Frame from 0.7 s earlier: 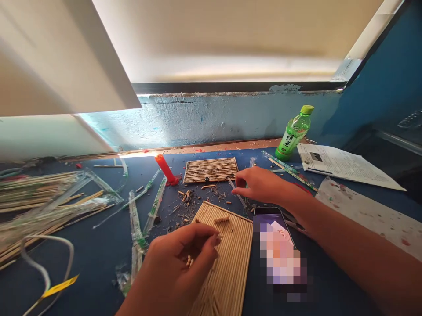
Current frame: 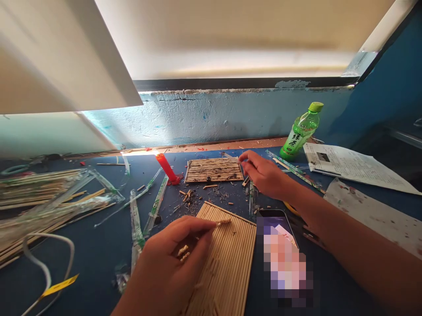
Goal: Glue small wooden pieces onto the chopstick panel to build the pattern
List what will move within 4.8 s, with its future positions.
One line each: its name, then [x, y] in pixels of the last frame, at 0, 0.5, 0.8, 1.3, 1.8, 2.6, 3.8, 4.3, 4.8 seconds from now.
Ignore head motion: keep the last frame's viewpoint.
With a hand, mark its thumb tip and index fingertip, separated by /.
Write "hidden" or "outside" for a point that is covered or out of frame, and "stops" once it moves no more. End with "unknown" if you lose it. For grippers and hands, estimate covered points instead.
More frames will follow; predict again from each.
translucent hot glue stick: [233, 159] [215, 142] [173, 147] [168, 149] [166, 149] [167, 146] [167, 147] [170, 148] [234, 183]
tiny cut wooden piece: [216, 225] [211, 227] [211, 231] [204, 224] [210, 224] [210, 225] [207, 223] [208, 223] [199, 208]
left hand: [212, 237]/[214, 230] [208, 230]/[211, 229] [207, 233]/[213, 234] [203, 228]/[207, 218] [210, 230]/[210, 221] [211, 232]/[211, 225] [204, 227]/[204, 227] [206, 226]/[206, 227] [197, 214]/[193, 216]
right hand: [245, 164]/[240, 165] [227, 144]/[224, 149] [182, 149]/[181, 154] [176, 149]/[176, 154] [173, 148]/[174, 153] [177, 149]/[176, 154] [175, 150]/[175, 155] [179, 150]/[179, 156] [243, 184]/[241, 193]

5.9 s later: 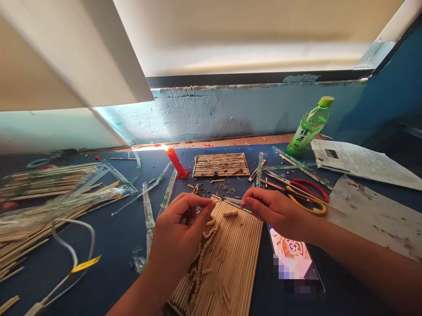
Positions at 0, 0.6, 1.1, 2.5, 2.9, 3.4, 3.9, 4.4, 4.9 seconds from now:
translucent hot glue stick: [235, 201] [234, 202] [245, 182] [235, 203] [256, 184] [243, 184] [241, 181] [238, 179] [238, 179]
tiny cut wooden piece: [215, 202] [215, 202] [213, 202] [215, 204] [214, 203] [220, 211] [222, 213] stops
left hand: [213, 206]/[210, 207] [214, 208]/[210, 209] [213, 207]/[208, 207] [214, 207]/[210, 208] [215, 207]/[210, 208] [218, 214]/[215, 213] [220, 216]/[219, 215] [221, 216]/[221, 217] [214, 209]/[214, 211]
right hand: [247, 202]/[248, 213] [246, 203]/[247, 214] [252, 186]/[251, 195] [246, 204]/[247, 218] [246, 175]/[249, 181] [241, 182]/[245, 181] [228, 216]/[222, 209] [227, 219]/[224, 217] [227, 216]/[224, 215]

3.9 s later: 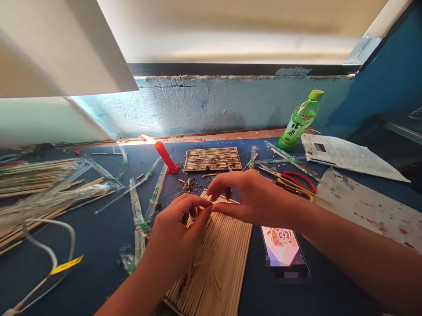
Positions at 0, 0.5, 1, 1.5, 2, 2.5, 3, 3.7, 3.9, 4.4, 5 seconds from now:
left hand: [211, 209]/[210, 209] [212, 210]/[211, 210] [204, 203]/[204, 205] stops
right hand: [218, 209]/[211, 201] [217, 212]/[214, 210] stops

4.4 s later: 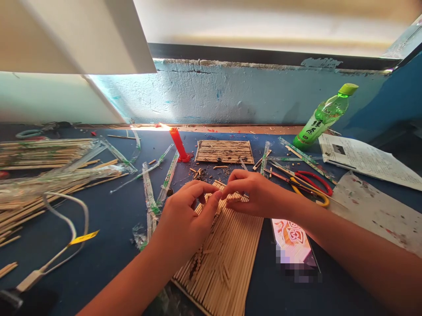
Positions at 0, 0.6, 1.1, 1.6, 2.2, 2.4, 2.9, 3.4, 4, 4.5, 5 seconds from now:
tiny cut wooden piece: hidden hidden hidden hidden hidden hidden hidden hidden hidden [223, 193] [218, 185]
left hand: [221, 195]/[221, 198] [221, 195]/[221, 197] [221, 196]/[223, 200] [220, 195]/[222, 198] [220, 195]/[222, 199] [221, 195]/[223, 198] [220, 195]/[222, 198] [219, 194]/[220, 197] [218, 192]/[218, 193] [225, 194]/[224, 193] [220, 190]/[216, 188]
right hand: [230, 205]/[223, 202] [230, 205]/[226, 202] [234, 200]/[229, 197] [232, 204]/[226, 203] [230, 204]/[224, 206] [230, 204]/[225, 207] [229, 201]/[224, 203] [233, 205]/[227, 206] [234, 226]/[234, 231] [236, 184]/[239, 180] [249, 172]/[248, 170]

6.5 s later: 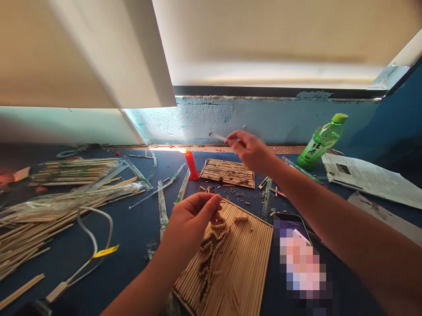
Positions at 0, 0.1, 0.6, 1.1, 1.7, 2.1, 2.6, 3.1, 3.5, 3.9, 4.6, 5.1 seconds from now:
translucent hot glue stick: [222, 139] [209, 146] [197, 147] [196, 147] [196, 147] [197, 147] [197, 147] [197, 147] [197, 147] [196, 147] [196, 147] [215, 151]
left hand: [222, 196]/[222, 202] [223, 198]/[224, 203] [227, 202]/[226, 202] [228, 204]/[226, 202] [225, 202]/[226, 201] [226, 202]/[220, 199] [228, 204]/[225, 203] [228, 204]/[225, 204] [227, 205]/[224, 203] [227, 205]/[224, 205] [228, 205]/[224, 205] [226, 201]/[222, 203]
right hand: [231, 142]/[229, 144] [219, 149]/[217, 151] [205, 151]/[203, 154] [204, 151]/[203, 154] [205, 150]/[203, 155] [207, 150]/[203, 155] [207, 149]/[204, 154] [207, 148]/[205, 154] [205, 149]/[204, 154] [205, 149]/[203, 153] [204, 149]/[204, 155] [224, 153]/[220, 160]

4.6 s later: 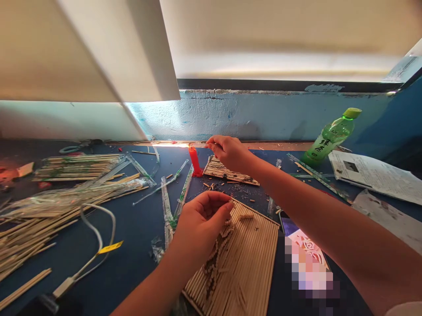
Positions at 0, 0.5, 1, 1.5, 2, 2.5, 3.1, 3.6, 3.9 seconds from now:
translucent hot glue stick: [201, 143] [220, 148] [248, 187] [245, 194] [245, 195] [262, 183] hidden hidden hidden
tiny cut wooden piece: [231, 202] [228, 198] [225, 192] [227, 193] [227, 193] [230, 197] [236, 207] [243, 215] [243, 210]
left hand: [235, 203]/[231, 203] [233, 199]/[228, 201] [228, 193]/[224, 197] [230, 194]/[225, 197] [231, 196]/[226, 199] [232, 200]/[227, 201] [235, 210]/[234, 207] [239, 216]/[241, 215] [243, 214]/[239, 208]
right hand: [209, 145]/[209, 151] [230, 149]/[225, 156] [261, 194]/[257, 197] [257, 199]/[254, 202] [257, 199]/[254, 203] [262, 186]/[263, 187] [257, 197]/[258, 189] [247, 217]/[243, 215] [251, 214]/[244, 213]

